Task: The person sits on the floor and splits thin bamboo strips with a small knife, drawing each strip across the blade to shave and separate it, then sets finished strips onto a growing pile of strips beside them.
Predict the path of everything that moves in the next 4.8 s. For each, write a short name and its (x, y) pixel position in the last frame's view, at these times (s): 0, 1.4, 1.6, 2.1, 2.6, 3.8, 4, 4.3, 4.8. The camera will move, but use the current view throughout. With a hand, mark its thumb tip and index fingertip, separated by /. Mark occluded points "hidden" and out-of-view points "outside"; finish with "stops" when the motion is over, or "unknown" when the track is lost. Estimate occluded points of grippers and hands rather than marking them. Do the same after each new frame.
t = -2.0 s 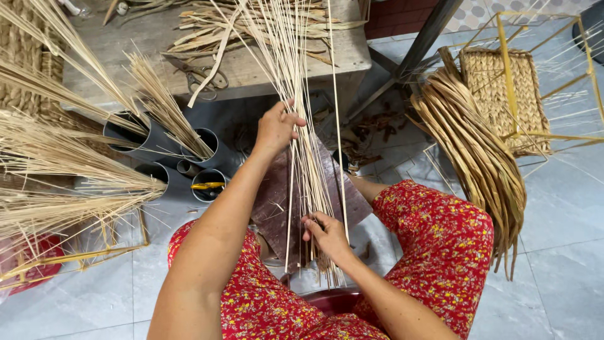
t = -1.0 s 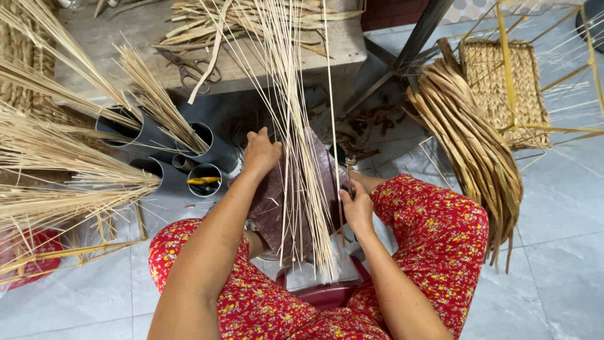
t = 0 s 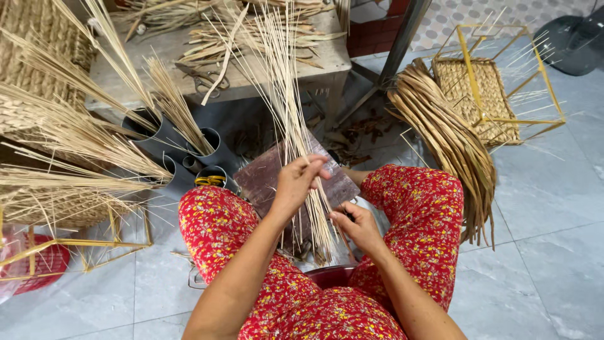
small black-handled knife: (346, 217) (318, 236) (325, 236) (340, 235) (359, 261) (349, 285) (351, 286) (352, 290) (358, 294)
long thin bamboo strip: (316, 179) (282, 233) (304, 241) (250, 269) (307, 229) (318, 241) (320, 240) (323, 245) (324, 244)
left hand: (317, 163)/(325, 159) (270, 244)/(273, 214) (302, 249)/(310, 229) (313, 251)/(314, 240) (304, 237)/(306, 221) (320, 243)/(318, 234) (321, 244)/(319, 237) (322, 248)/(321, 240) (323, 249)/(322, 240)
right hand: (333, 217)/(332, 218) (316, 245)/(319, 237) (320, 246)/(320, 235) (328, 244)/(328, 241) (358, 238)/(331, 214) (352, 260)/(331, 230) (352, 261)/(331, 231) (357, 267)/(333, 235) (361, 271)/(336, 235)

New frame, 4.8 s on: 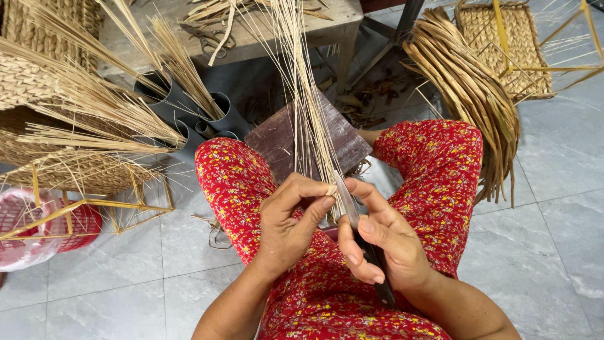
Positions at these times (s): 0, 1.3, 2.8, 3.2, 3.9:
small black-handled knife: (364, 240) (360, 241) (355, 228) (361, 213) (360, 211)
right hand: (367, 218)/(343, 187) (362, 219)/(342, 187) (354, 204)/(337, 183) (363, 191)/(351, 177) (362, 184)/(351, 175)

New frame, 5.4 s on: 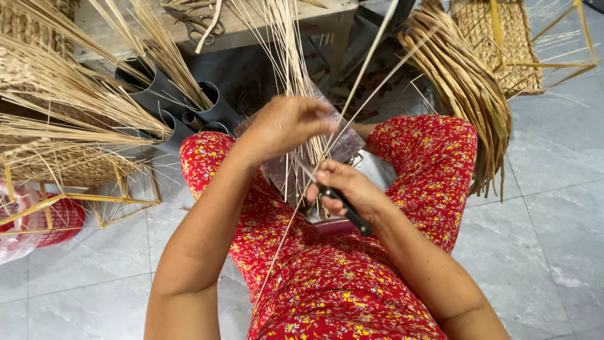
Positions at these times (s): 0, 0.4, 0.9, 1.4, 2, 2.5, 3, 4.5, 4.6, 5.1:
small black-handled knife: (334, 196) (342, 195) (323, 214) (322, 233) (365, 233) (342, 184) (350, 181) stops
long thin bamboo strip: (324, 158) (327, 147) (312, 109) (283, 100) (272, 79) (304, 100) (327, 89) (326, 88) (328, 88) (330, 92)
long thin bamboo strip: hidden hidden hidden hidden hidden hidden (272, 85) (257, 75) stops
left hand: (334, 122)/(330, 110) (335, 132)/(334, 135) (319, 65)/(319, 71) (275, 26)/(279, 33) (265, 58)/(265, 54) (306, 89)/(306, 84) (279, 89)/(279, 82) (250, 43)/(256, 34) (253, 44)/(256, 34) (256, 47)/(261, 37)
right hand: (318, 173)/(316, 175) (322, 167)/(318, 168) (308, 200)/(310, 204) (307, 220)/(309, 224) (336, 204)/(329, 207) (325, 152)/(322, 156) (334, 155)/(329, 151) (334, 150)/(331, 148) (335, 149)/(331, 147) (334, 146)/(328, 143)

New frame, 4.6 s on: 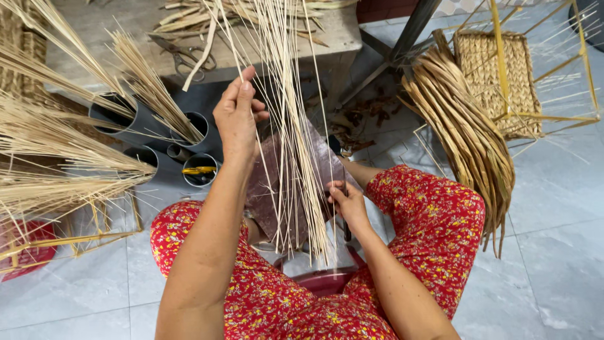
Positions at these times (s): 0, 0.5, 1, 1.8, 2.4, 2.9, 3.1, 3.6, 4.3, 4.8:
small black-handled knife: (345, 217) (346, 218) (336, 230) (334, 259) (346, 249) (339, 244) (337, 249) (373, 293) (374, 328) (375, 332)
long thin bamboo strip: (326, 132) (328, 138) (322, 109) stops
long thin bamboo strip: (252, 113) (253, 116) (283, 130) (235, 116) (184, 176) (227, 200) (250, 213) (330, 258) (341, 274) (347, 280)
left hand: (246, 82)/(250, 69) (250, 86)/(255, 74) (282, 96)/(280, 92) (211, 76)/(207, 72) unknown
right hand: (330, 185)/(325, 181) (329, 183)/(323, 179) (320, 198)/(313, 189) (310, 234)/(308, 240) (318, 229)/(318, 234) (326, 226)/(323, 215) (326, 225)/(320, 213) (379, 272)/(364, 225) (383, 311)/(360, 258) (388, 312)/(366, 268)

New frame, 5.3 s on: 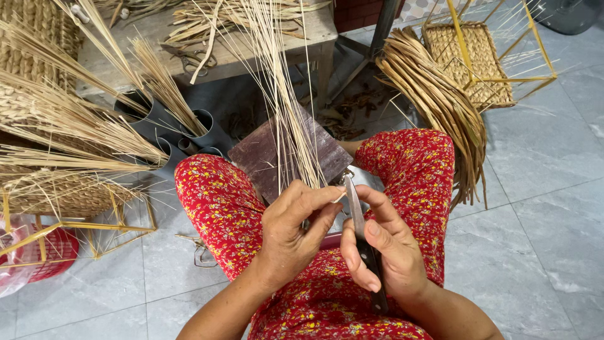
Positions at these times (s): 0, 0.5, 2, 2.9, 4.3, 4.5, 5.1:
small black-handled knife: (365, 244) (365, 243) (368, 240) (370, 240) (382, 213) (355, 225) (344, 222)
left hand: (338, 207)/(339, 189) (338, 208)/(341, 189) (342, 208)/(344, 195) (343, 213)/(346, 203) (333, 215)/(339, 208) (329, 213)/(334, 204) (316, 191)/(308, 159)
right hand: (375, 222)/(355, 190) (374, 223)/(356, 192) (377, 215)/(356, 194) (379, 215)/(354, 194) (380, 189)/(367, 179) (358, 198)/(346, 189) (344, 195)/(331, 189)

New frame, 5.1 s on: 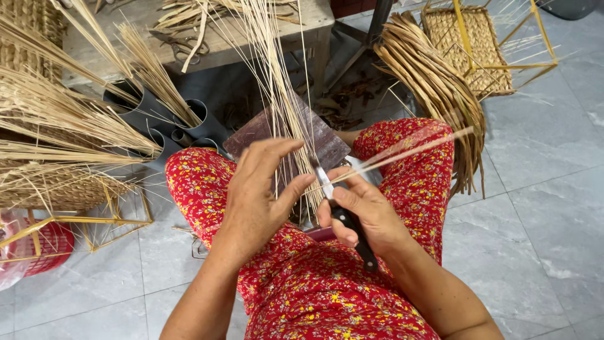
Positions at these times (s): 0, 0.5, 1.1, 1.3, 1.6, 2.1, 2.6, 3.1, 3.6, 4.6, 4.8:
small black-handled knife: (342, 213) (310, 241) (340, 206) (319, 222) (343, 204) (324, 217) (340, 234) (332, 184) (310, 170) (319, 176) (322, 177)
long thin bamboo strip: (326, 185) (323, 156) (332, 148) (319, 138) (336, 145) (317, 110) (284, 102) (285, 117) (284, 120) (289, 131) (294, 131)
left hand: (313, 182)/(305, 150) (349, 104)/(343, 100) (335, 149)/(332, 149) (339, 102)/(340, 106) (337, 151)/(338, 141) (325, 82)/(329, 82) (268, 61)/(273, 65) (284, 112)/(283, 105) (289, 125)/(289, 123) (289, 127)/(291, 134) (295, 123)/(295, 131)
right hand: (341, 187)/(328, 180) (292, 214)/(283, 206) (320, 179)/(313, 175) (305, 195)/(307, 201) (326, 173)/(324, 174) (307, 196)/(310, 201) (315, 218)/(317, 221) (315, 159)/(309, 162) (291, 148)/(290, 153) (301, 157)/(301, 161) (301, 153)/(302, 155)

